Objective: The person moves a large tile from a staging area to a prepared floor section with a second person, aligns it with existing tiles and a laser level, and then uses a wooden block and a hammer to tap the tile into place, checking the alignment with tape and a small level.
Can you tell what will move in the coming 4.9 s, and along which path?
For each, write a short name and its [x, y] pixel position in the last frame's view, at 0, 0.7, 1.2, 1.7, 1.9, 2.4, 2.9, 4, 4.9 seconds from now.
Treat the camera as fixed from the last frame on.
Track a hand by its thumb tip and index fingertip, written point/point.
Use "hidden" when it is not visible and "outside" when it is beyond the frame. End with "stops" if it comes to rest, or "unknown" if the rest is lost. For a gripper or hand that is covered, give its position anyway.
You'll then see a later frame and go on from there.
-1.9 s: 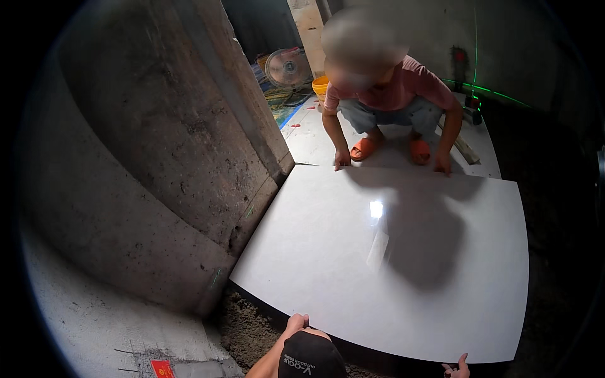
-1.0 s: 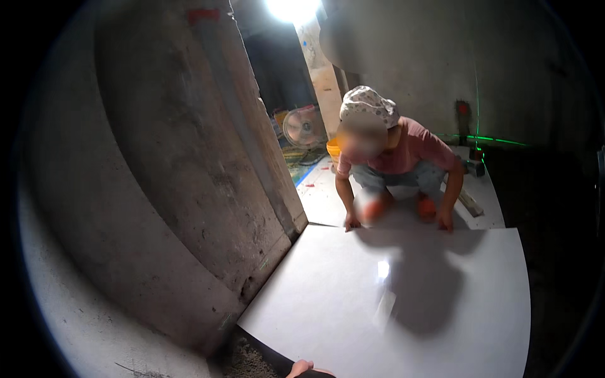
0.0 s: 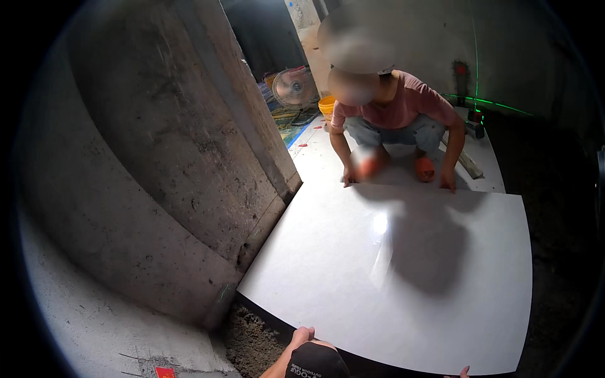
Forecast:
large white floor tile: [392, 269] [388, 271] [394, 270] [390, 272] [391, 271] [390, 272] [392, 272] [406, 274] [410, 273]
right hand: [467, 368]/[449, 372] [467, 369]/[450, 373] [464, 370]/[451, 372] [463, 370]/[452, 372] [462, 370]/[452, 371] [463, 370]/[451, 371] [459, 370]/[449, 371] [454, 365]/[445, 369] [451, 363]/[442, 368]

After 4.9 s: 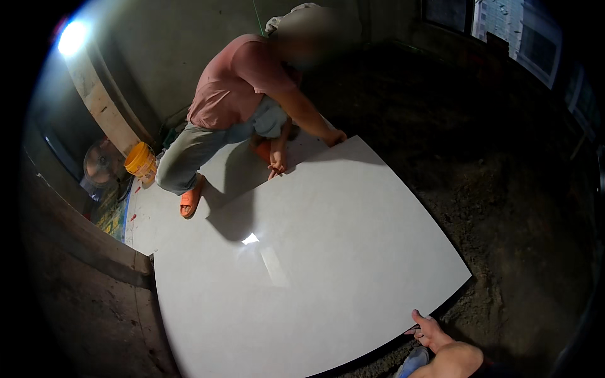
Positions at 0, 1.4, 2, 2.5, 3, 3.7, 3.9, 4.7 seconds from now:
large white floor tile: [298, 269] [295, 271] [296, 273] [288, 281] [289, 281] [292, 282] [294, 281] [287, 291]
left hand: [259, 376]/outside [259, 372]/[262, 375] outside outside/[272, 377] outside outside outside [271, 377]/outside

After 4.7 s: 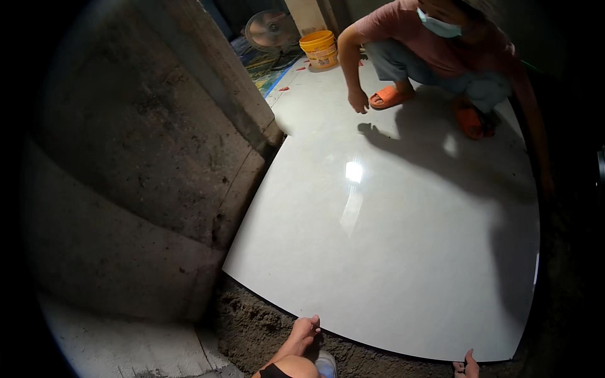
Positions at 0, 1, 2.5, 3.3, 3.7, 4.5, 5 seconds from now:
large white floor tile: [388, 246] [406, 238] [392, 242] [387, 227] stops
left hand: [318, 314]/[317, 316] [309, 314]/[306, 314] [324, 321]/[324, 323] [315, 286]/[318, 290] [308, 201]/[296, 197] [303, 157]/[287, 143] [300, 160]/[285, 146]
right hand: [473, 351]/[464, 354] [470, 347]/[462, 352] [479, 349]/[472, 352] [463, 328]/[459, 337] [353, 227]/[364, 208] [333, 216]/[354, 194] unknown

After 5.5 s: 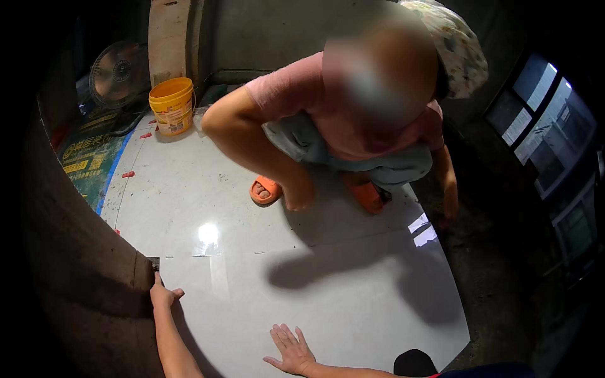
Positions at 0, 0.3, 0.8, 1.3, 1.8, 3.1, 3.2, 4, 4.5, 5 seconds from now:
left hand: [181, 295]/[155, 273] [181, 295]/[154, 272] [181, 294]/[154, 273] [182, 292]/[155, 272] [182, 292]/[157, 271] [180, 289]/[150, 270] [179, 289]/[150, 271] outside outside outside

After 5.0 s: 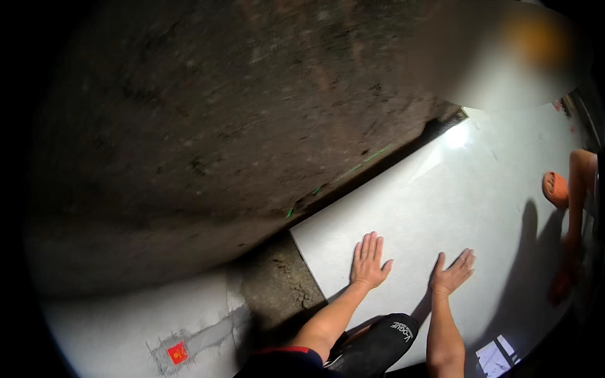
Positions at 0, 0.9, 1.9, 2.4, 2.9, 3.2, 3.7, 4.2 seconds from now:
left hand: [389, 262]/[377, 238] [372, 262]/[359, 238] [506, 333]/[523, 319] [508, 333]/[524, 320] [503, 335]/[519, 319] [503, 337]/[518, 322] stops
right hand: [442, 255]/[468, 250] [462, 318]/[480, 311] [514, 352]/[515, 359] [519, 362]/[518, 367] [517, 359]/[517, 360] [517, 360]/[515, 363] [510, 365]/[508, 368] [510, 347]/[505, 356]

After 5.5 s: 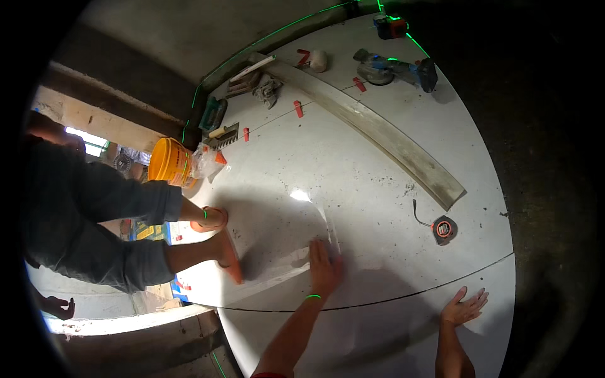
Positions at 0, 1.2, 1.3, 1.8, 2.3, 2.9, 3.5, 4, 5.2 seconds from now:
long aluminium straightedge: [369, 123] [369, 123] [369, 123] [369, 123] [334, 101] [415, 17] outside outside [458, 51]
left hand: [339, 258]/[318, 242] [272, 232]/[253, 240] stops
right hand: [467, 288]/[485, 289] [475, 292]/[489, 293] [475, 292]/[489, 293] [482, 272]/[497, 266] [392, 133]/[413, 131] [571, 132]/[587, 145] unknown

